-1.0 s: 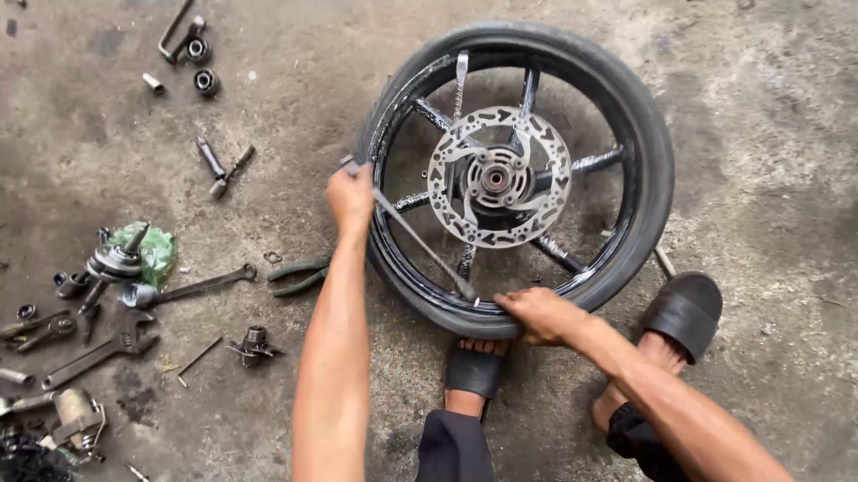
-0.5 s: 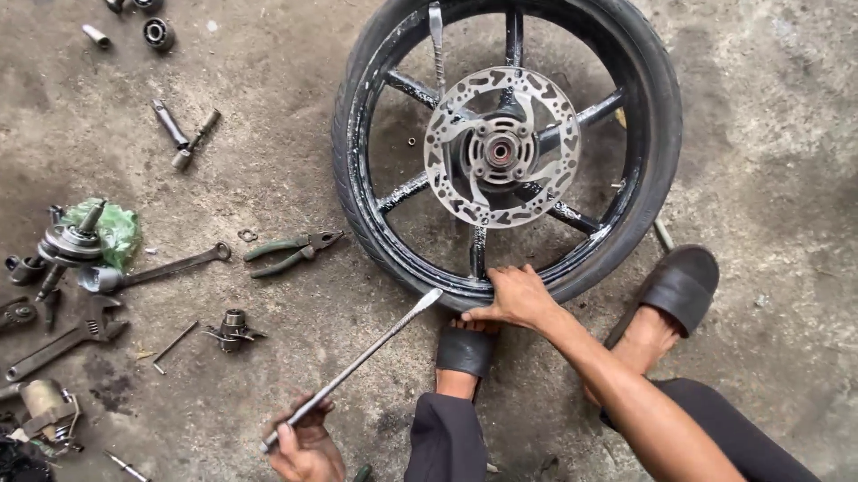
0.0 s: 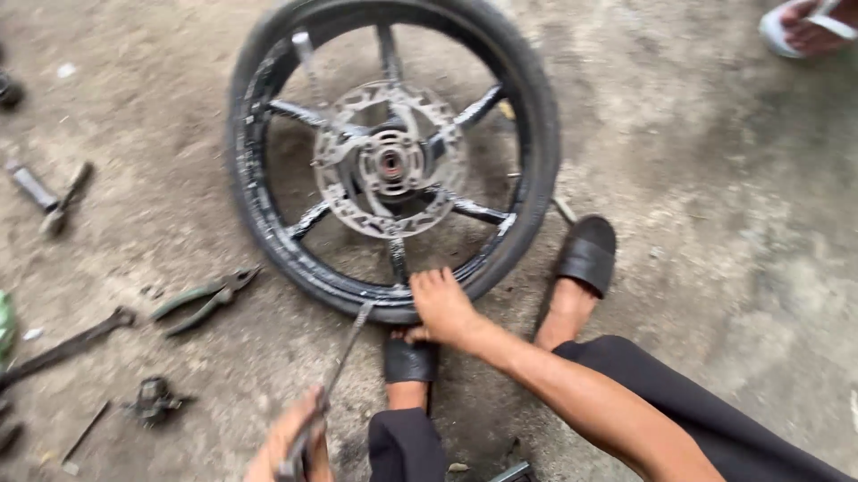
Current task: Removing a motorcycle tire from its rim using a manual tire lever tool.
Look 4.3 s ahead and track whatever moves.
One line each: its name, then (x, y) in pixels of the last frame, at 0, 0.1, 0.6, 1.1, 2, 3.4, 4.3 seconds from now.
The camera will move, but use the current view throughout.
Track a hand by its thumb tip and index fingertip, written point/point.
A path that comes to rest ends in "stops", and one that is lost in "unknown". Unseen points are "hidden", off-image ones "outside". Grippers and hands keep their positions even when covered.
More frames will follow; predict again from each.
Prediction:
motorcycle wheel with tire and brake disc: (391, 161) (386, 155) (424, 160) (414, 161) (422, 156) (421, 160) (413, 163)
long steel tire lever: (328, 386) (338, 318) (328, 231) (285, 426) (340, 338) (316, 400) (290, 222)
steel tire lever with flat tip: (323, 110) (326, 107) (348, 139) (331, 151) (337, 144) (340, 172) (339, 184)
left hand: (317, 417)/(317, 406) (335, 310)/(324, 300) (279, 161)/(270, 176) outside/(231, 479) (408, 298)/(388, 273) (298, 467)/(293, 453) (258, 154)/(250, 169)
right hand: (417, 333)/(420, 281) (427, 306)/(422, 271) (483, 304)/(473, 283) (405, 340)/(416, 288) (428, 329)/(420, 283) (376, 326)/(400, 289) (413, 297)/(395, 276)

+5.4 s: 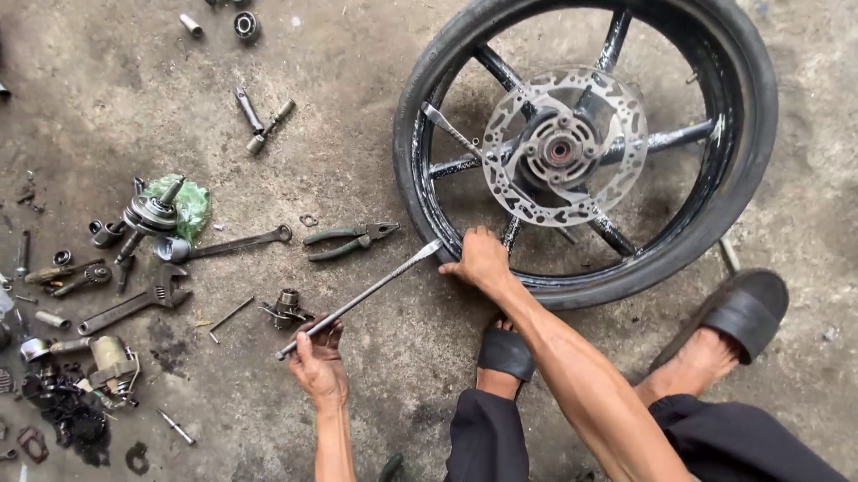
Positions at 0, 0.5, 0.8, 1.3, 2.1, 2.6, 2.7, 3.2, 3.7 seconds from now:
motorcycle wheel with tire and brake disc: (579, 147) (581, 142) (573, 137) (560, 118) (571, 130) (572, 135) (576, 118) (579, 134) (564, 134)
long steel tire lever: (359, 299) (365, 294) (459, 225) (471, 132) (369, 298) stops
steel tire lever with flat tip: (489, 163) (490, 157) (492, 157) (494, 169) (537, 188) (555, 192) (556, 175) (570, 182) (580, 241)
left hand: (304, 334)/(310, 324) (315, 322)/(321, 313) (467, 203)/(451, 208) (475, 59)/(455, 63) (462, 282)/(485, 247) (504, 258)/(498, 258) (503, 253)/(503, 254) (501, 222)/(495, 190) (463, 216)/(468, 205)
right hand: (439, 273)/(473, 247) (443, 265)/(473, 234) (458, 273)/(474, 222) (489, 263)/(481, 232) (532, 293)/(534, 254) (580, 298)/(559, 256) (581, 291)/(564, 256) (582, 312)/(568, 270) (588, 291)/(562, 263)

